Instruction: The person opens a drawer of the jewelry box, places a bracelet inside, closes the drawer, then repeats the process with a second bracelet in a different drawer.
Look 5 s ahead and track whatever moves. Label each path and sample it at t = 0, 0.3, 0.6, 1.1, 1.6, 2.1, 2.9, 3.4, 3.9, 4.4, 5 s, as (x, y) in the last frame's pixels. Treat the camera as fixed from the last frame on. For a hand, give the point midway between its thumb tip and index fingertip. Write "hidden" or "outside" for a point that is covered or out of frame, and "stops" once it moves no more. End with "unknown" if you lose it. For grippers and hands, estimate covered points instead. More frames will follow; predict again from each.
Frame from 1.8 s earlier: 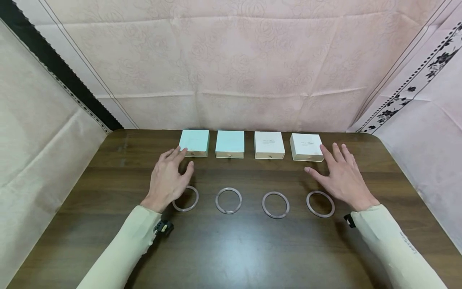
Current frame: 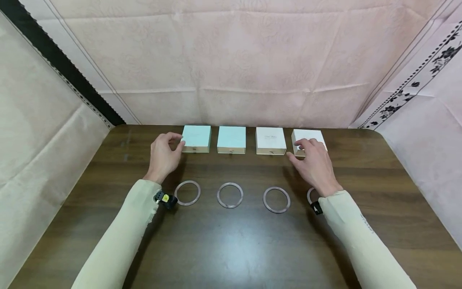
right hand: (291, 150) (281, 150) (274, 149) (263, 147) (250, 143) (238, 142) (223, 140) (214, 140) (206, 142) (203, 144) (199, 146)

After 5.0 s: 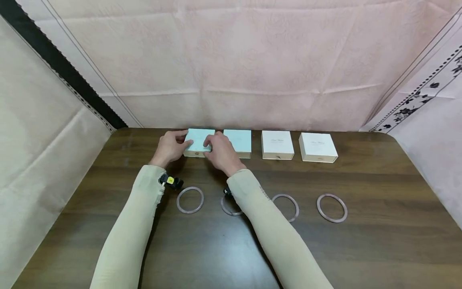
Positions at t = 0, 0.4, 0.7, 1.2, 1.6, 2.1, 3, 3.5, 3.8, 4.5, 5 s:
right hand: (202, 150) (200, 155) (200, 154) (199, 156) (198, 157) stops

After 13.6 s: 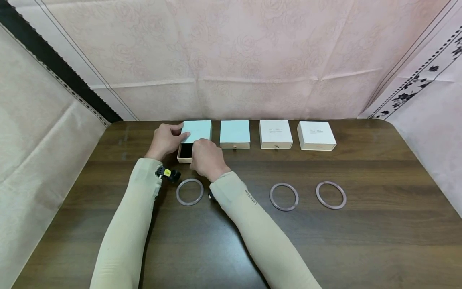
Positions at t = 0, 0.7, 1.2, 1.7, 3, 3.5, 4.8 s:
right hand: (193, 164) (193, 165) (192, 166) (192, 168) (193, 170) (190, 171) (194, 182)

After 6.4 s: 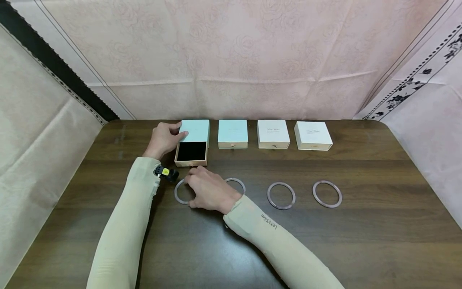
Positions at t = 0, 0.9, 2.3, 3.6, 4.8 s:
pale purple bangle bracelet: (188, 191) (190, 189) (192, 176) (192, 165) (191, 159)
right hand: (187, 197) (189, 194) (191, 183) (193, 175) (194, 170)

